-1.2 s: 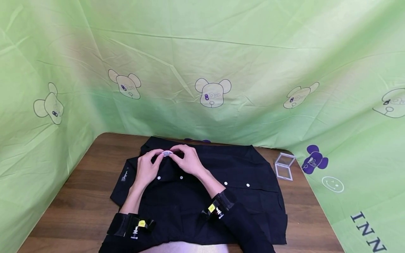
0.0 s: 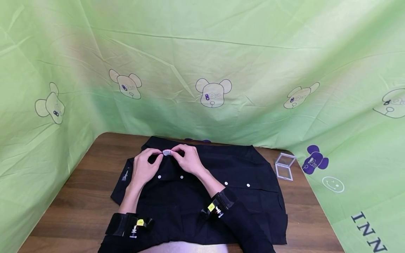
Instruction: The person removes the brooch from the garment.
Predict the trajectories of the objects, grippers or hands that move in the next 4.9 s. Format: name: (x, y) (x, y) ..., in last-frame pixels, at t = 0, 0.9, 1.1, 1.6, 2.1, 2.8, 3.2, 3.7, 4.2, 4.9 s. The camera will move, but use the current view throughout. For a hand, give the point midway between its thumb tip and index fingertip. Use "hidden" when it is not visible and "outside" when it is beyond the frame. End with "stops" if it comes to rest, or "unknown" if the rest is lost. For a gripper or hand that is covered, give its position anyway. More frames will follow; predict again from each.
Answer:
round red pin brooch: (167, 153) (167, 153) (168, 153) (168, 153) (171, 151) (186, 151) (199, 156) (211, 160) (214, 158) (215, 158)
left hand: (165, 154) (167, 158) (167, 159) (167, 159) (167, 160) (168, 161) (175, 160) (196, 161) (205, 163) (205, 159)
right hand: (174, 153) (173, 153) (173, 154) (174, 154) (176, 153) (193, 152) (206, 158) (220, 161) (222, 160) (224, 160)

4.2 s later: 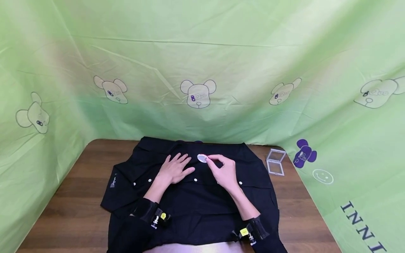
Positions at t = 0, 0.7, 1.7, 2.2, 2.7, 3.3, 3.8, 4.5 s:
left hand: (196, 164) (195, 160) (198, 155) (198, 158) stops

